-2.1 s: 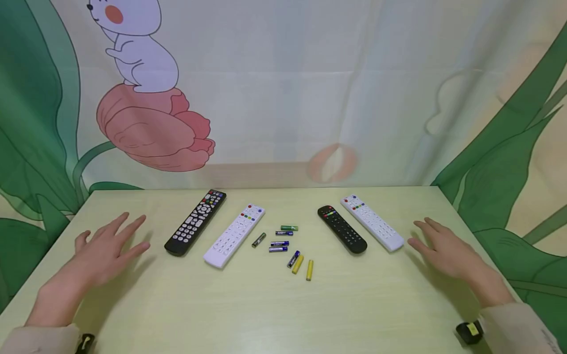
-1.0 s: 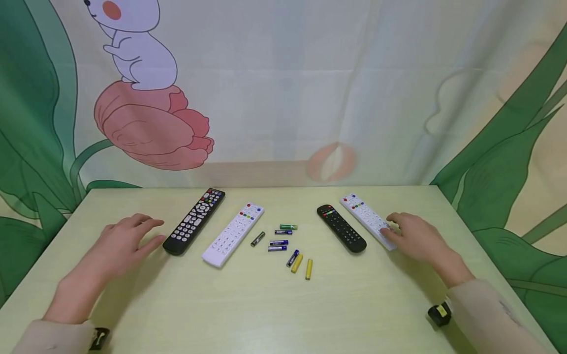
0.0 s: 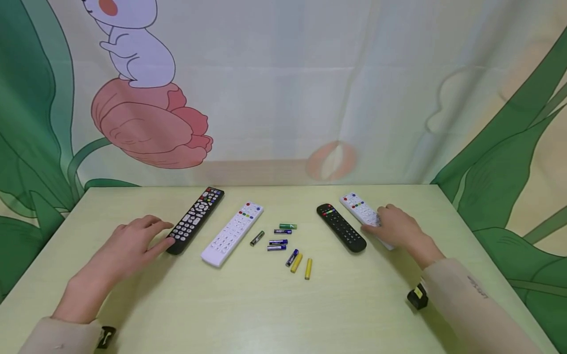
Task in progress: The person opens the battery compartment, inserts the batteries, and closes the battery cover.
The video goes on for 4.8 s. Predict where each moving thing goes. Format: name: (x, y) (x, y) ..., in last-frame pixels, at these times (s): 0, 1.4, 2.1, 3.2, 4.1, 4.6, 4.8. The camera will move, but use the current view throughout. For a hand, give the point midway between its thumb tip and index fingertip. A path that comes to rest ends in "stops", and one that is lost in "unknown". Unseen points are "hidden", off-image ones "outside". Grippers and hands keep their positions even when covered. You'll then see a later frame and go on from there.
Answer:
white remote control: (369, 218) (377, 203) (380, 194) (369, 201) (353, 208) (346, 213) (342, 215)
white battery cover: hidden hidden hidden (370, 227) (347, 232) (340, 239) (334, 241)
left hand: (180, 227) (182, 228) (188, 230) (203, 229) (218, 230) (229, 233) (234, 234)
right hand: (355, 218) (360, 203) (363, 195) (351, 192) (339, 194) (332, 199) (329, 200)

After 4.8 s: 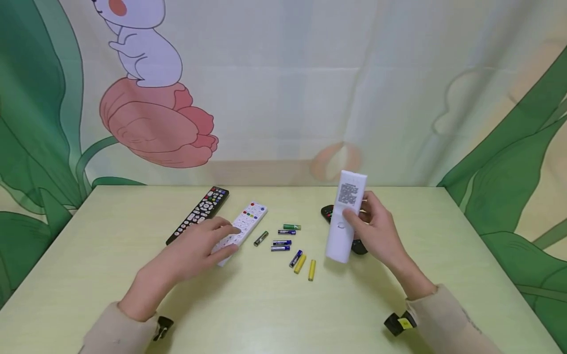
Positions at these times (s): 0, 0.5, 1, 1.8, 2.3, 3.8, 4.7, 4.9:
white remote control: (346, 216) (340, 219) (333, 221) (322, 226) (318, 227) (310, 230) stops
white battery cover: (338, 243) (332, 246) (326, 249) (315, 254) (312, 257) (303, 263) (300, 259) (299, 258)
left hand: (237, 233) (254, 237) (266, 237) (292, 239) stops
right hand: (333, 201) (328, 202) (322, 203) (313, 206) (308, 208) stops

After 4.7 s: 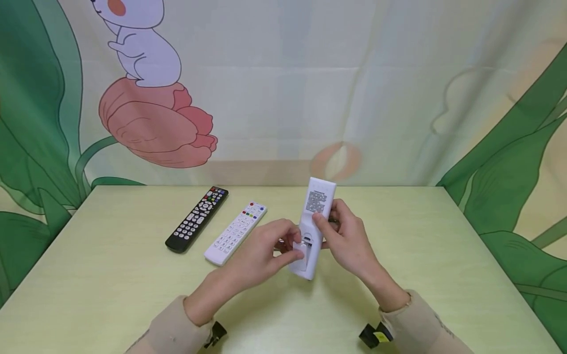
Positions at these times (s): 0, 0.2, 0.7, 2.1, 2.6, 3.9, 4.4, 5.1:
white remote control: (313, 227) (312, 227) (315, 226) (329, 222) (330, 221) stops
white battery cover: (299, 259) (298, 258) (296, 253) (268, 264) (264, 270) (257, 281) stops
left hand: (293, 242) (293, 240) (290, 237) (268, 246) (266, 249) (271, 251) (287, 252) (296, 256)
right hand: (306, 208) (305, 208) (307, 207) (320, 204) stops

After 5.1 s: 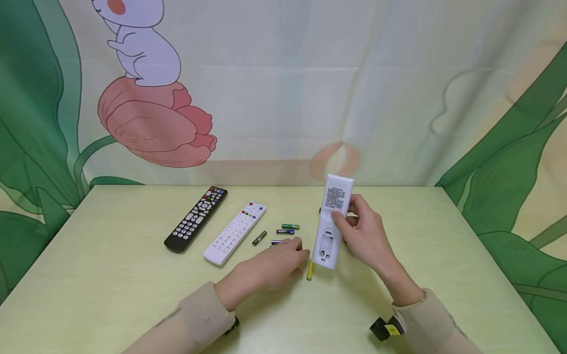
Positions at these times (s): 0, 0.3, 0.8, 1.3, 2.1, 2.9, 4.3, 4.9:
white remote control: (333, 221) (333, 222) (332, 222) (333, 221) (332, 221) (329, 222) (322, 225) (320, 225)
yellow battery: (300, 264) (300, 265) (302, 266) (297, 263) (291, 259) (292, 247) (307, 241) (310, 246)
left hand: (295, 256) (293, 258) (290, 260) (291, 261) (286, 253) (287, 241) (301, 236) (303, 239)
right hand: (323, 204) (322, 204) (323, 204) (323, 204) (323, 204) (320, 204) (312, 206) (311, 206)

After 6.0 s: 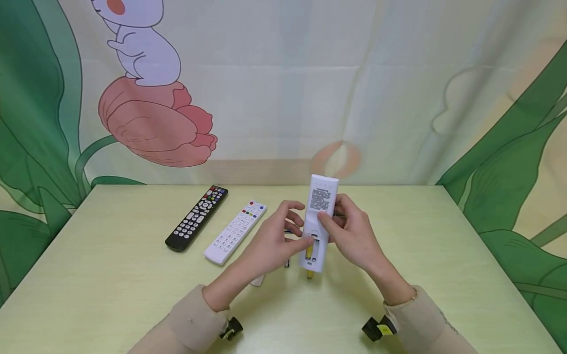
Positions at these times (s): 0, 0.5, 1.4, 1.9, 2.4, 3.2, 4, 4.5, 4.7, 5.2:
white remote control: (318, 223) (318, 223) (315, 223) (319, 221) (332, 216) (342, 208) stops
yellow battery: (309, 251) (308, 250) (308, 251) (311, 249) (324, 239) (332, 233) stops
yellow battery: (309, 274) (309, 274) (309, 274) (309, 274) (309, 274) (311, 267) (302, 290) (294, 294) (293, 294) (284, 293)
left hand: (300, 220) (301, 221) (299, 222) (301, 221) (299, 232) (303, 255) (302, 267) (294, 269) (291, 270) (285, 271)
right hand: (310, 205) (310, 205) (307, 205) (311, 204) (323, 199) (333, 192) stops

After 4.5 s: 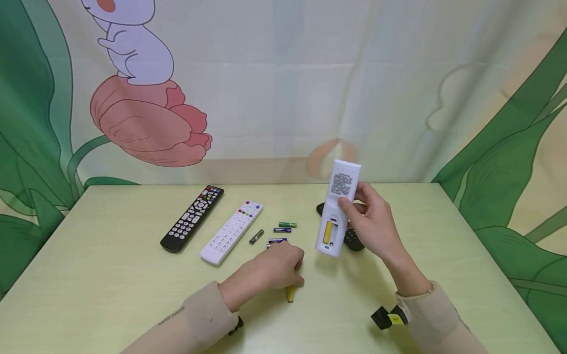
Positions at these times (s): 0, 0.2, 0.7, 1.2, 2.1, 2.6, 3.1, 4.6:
yellow battery: (328, 232) (327, 232) (327, 233) (324, 235) (322, 235) (320, 235) (318, 233) (315, 230)
yellow battery: (291, 293) (289, 294) (281, 293) hidden hidden (303, 233) (313, 243) (316, 238)
left hand: (291, 268) (288, 270) (282, 271) (285, 257) (287, 229) (294, 228) (303, 239) (303, 237)

